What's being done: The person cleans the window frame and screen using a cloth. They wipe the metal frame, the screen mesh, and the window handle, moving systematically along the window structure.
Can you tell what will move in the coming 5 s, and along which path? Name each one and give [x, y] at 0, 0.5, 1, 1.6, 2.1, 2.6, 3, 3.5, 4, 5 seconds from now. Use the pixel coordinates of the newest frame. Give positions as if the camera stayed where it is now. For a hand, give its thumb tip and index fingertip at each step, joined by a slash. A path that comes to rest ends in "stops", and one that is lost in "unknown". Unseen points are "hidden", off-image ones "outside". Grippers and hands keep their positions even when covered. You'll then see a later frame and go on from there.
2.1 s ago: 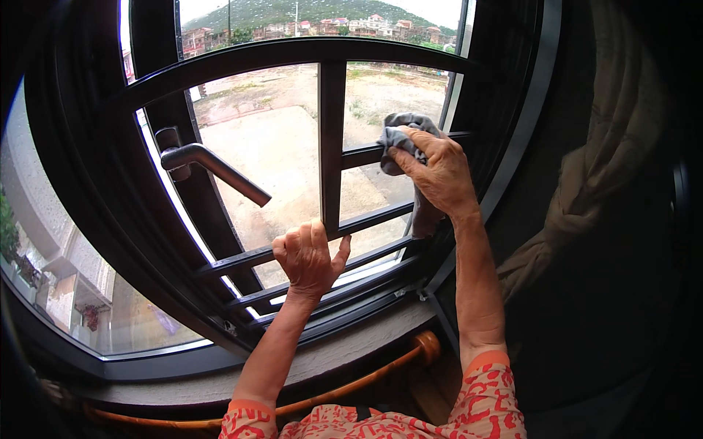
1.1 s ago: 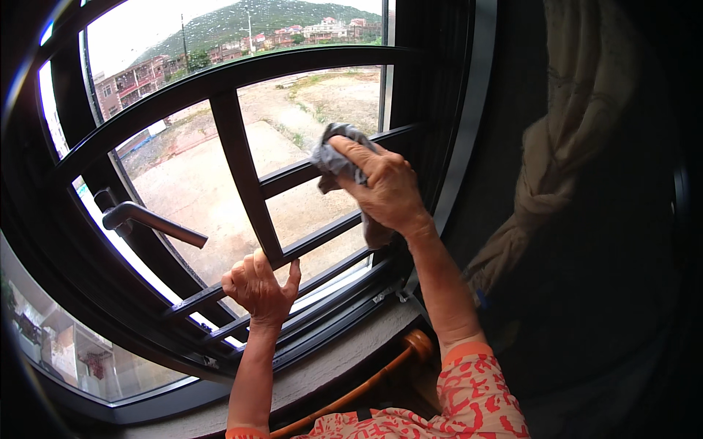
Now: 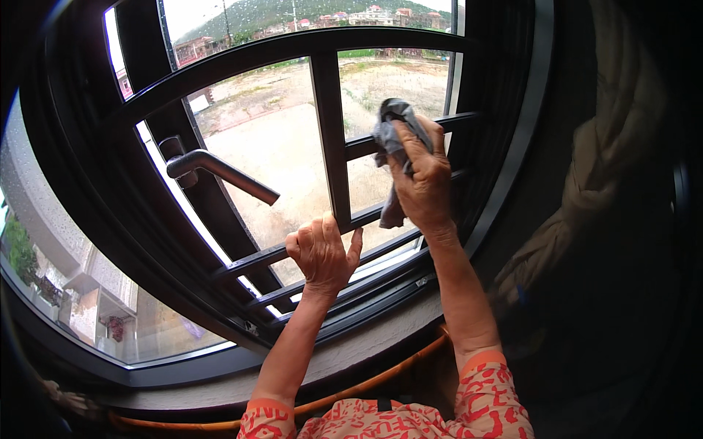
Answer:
gray cleaning cloth: [394, 137] [358, 213] [413, 200] [459, 180] [419, 227] [444, 212] [404, 229] [438, 230] [420, 238] [385, 240]
left hand: [357, 231]/[330, 218] [338, 241]/[326, 207] [343, 238]/[319, 209] [341, 235]/[316, 210] [339, 234]/[313, 209] [344, 239]/[316, 211] [342, 238]/[317, 209] [342, 239]/[315, 210] [344, 238]/[318, 209] [319, 285]/[310, 273]
right hand: [390, 155]/[395, 121] [349, 233]/[358, 205] [405, 212]/[418, 194] [460, 181]/[468, 172] [415, 235]/[425, 219] [447, 209]/[454, 207] [399, 235]/[408, 230] [454, 216]/[457, 217] [435, 211]/[436, 215] [377, 257]/[384, 243]

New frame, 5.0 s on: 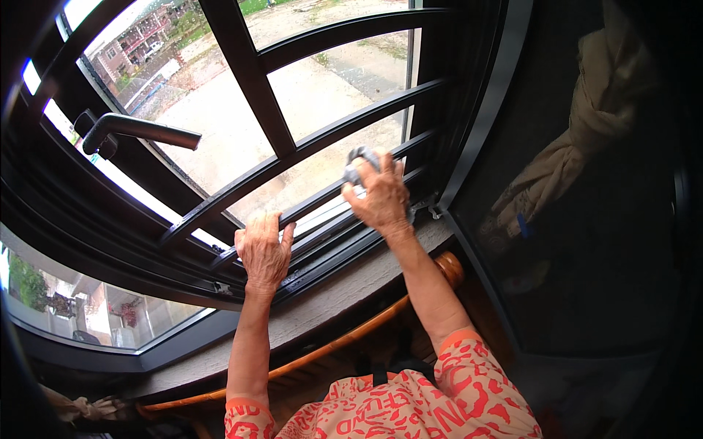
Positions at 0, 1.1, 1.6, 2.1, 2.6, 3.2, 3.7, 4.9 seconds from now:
gray cleaning cloth: [360, 167] [345, 174] [367, 172] [416, 143] [305, 204] [376, 169] [382, 165] [385, 181]
right hand: [352, 187]/[360, 171] [340, 188]/[352, 177] [379, 176]/[365, 158] [423, 158]/[417, 133] [309, 218]/[313, 196] [386, 179]/[376, 159] [389, 174]/[386, 154] [385, 155]/[393, 143]

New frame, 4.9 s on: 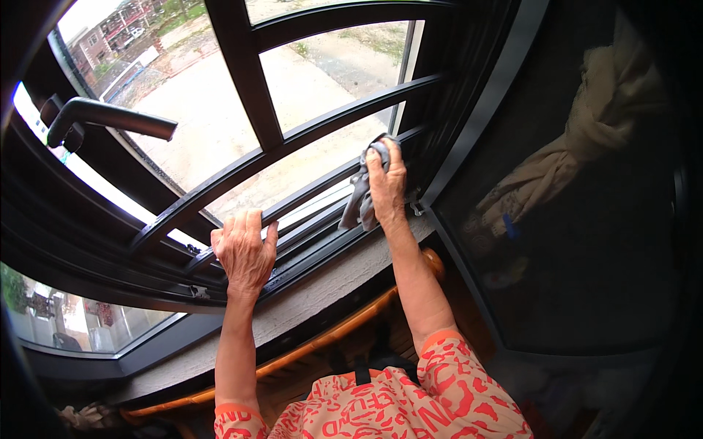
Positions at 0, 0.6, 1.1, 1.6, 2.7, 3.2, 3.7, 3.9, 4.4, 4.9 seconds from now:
gray cleaning cloth: [368, 178] [362, 159] [278, 207] [317, 188] [230, 237] [199, 244] [226, 245] [208, 263] [257, 234] [205, 246]
left hand: [274, 226]/[259, 217] [277, 225]/[262, 218] [273, 225]/[253, 212] [185, 284]/[145, 308] [191, 273]/[148, 287] stops
right hand: [370, 152]/[378, 139] [364, 176]/[356, 152] [290, 218]/[272, 197] [322, 198]/[304, 180] [233, 245]/[230, 226] [214, 247]/[197, 241] [234, 260]/[218, 266] [221, 270]/[205, 278] [265, 240]/[250, 248] [215, 249]/[195, 225]

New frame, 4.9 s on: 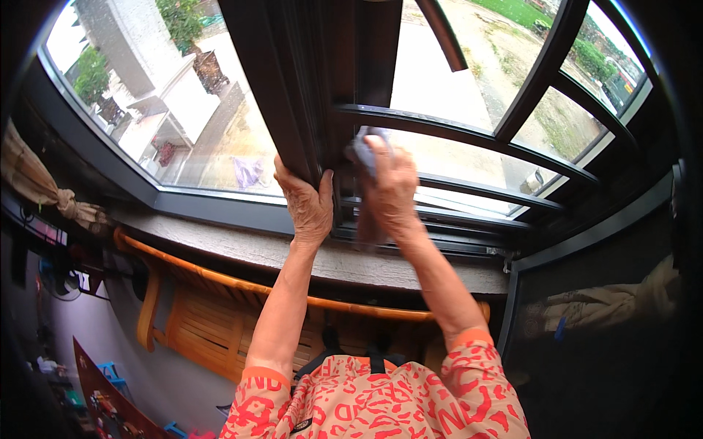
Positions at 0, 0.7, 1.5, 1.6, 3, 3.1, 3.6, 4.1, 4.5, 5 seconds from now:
gray cleaning cloth: [367, 160] [439, 184] [464, 227] [453, 231] [367, 197] [361, 197] [424, 213] [497, 229] [514, 228] [428, 213]
left hand: [329, 172]/[281, 152] [322, 172]/[273, 152] [322, 181]/[272, 168] [322, 187]/[274, 175] [356, 214]/[367, 204] [351, 210]/[362, 199] [413, 221]/[420, 208] [466, 234]/[457, 212] [414, 238]/[404, 203] [407, 242]/[411, 206]
right hand: [369, 170]/[377, 139] [433, 192]/[449, 167] [465, 223]/[477, 208] [452, 224]/[464, 207] [375, 209]/[373, 188] [367, 202]/[365, 188] [424, 223]/[434, 205] [495, 232]/[511, 222] [515, 230]/[529, 220] [427, 226]/[430, 209]

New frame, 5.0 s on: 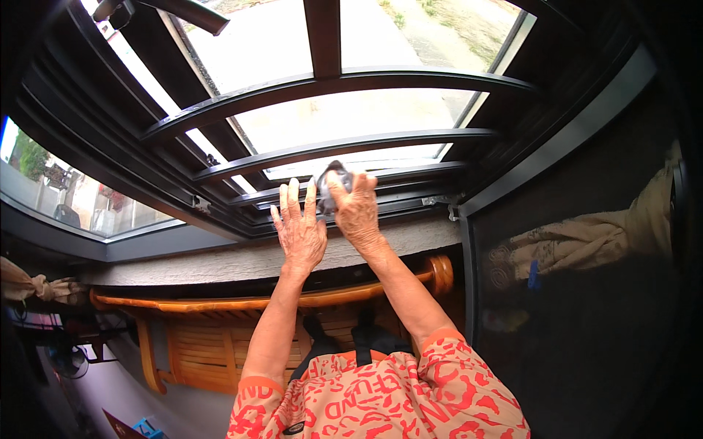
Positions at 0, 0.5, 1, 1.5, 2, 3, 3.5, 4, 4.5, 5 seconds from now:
gray cleaning cloth: [333, 184] [416, 177] [367, 181] [257, 197] [347, 199] [329, 198] [388, 188] [396, 187] [454, 177] [369, 188]
left hand: [321, 222]/[307, 184] [324, 224]/[316, 183] [238, 229]/[202, 224] [217, 222]/[176, 213] [210, 189]/[157, 181] [189, 192]/[156, 187] [182, 195]/[143, 192] [292, 204]/[286, 184] [294, 198]/[291, 183] [296, 194]/[290, 180]
right hand: [336, 198]/[332, 180] [421, 184]/[422, 164] [368, 189]/[373, 166] [265, 207]/[260, 186] [349, 198]/[365, 187] [340, 193]/[343, 190] [395, 184]/[402, 180] [404, 181]/[407, 179] [458, 171]/[459, 167] [368, 183]/[371, 180]

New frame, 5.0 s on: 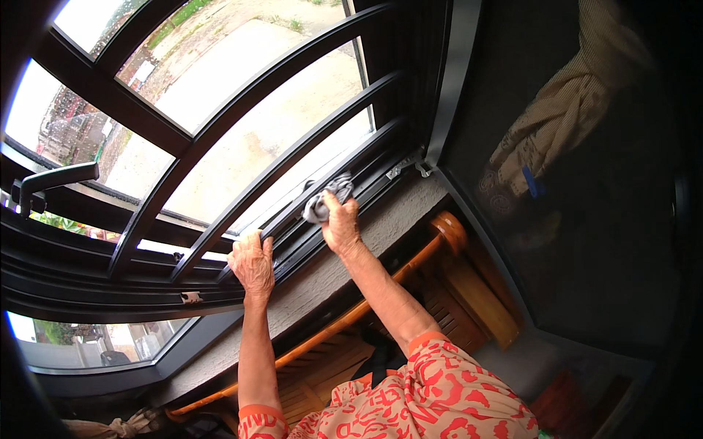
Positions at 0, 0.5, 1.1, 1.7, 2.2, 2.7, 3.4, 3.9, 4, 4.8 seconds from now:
gray cleaning cloth: [327, 196] [400, 150] [354, 178] [397, 155] [362, 190] [377, 165] [374, 166] [295, 232] [282, 248] [307, 236]
left hand: [270, 241]/[258, 232] [270, 246]/[258, 236] [270, 246]/[258, 235] [270, 246]/[259, 236] [270, 244]/[258, 235] [271, 245]/[258, 235] [262, 266]/[240, 247] [255, 277]/[238, 254] unknown
right hand: [324, 193]/[324, 189] [396, 149]/[406, 142] [349, 191]/[361, 175] [403, 163]/[405, 153] [362, 203]/[358, 201] [366, 182]/[378, 161] [375, 180]/[372, 160] [303, 242]/[296, 234] [294, 253]/[278, 240] [312, 248]/[310, 231]

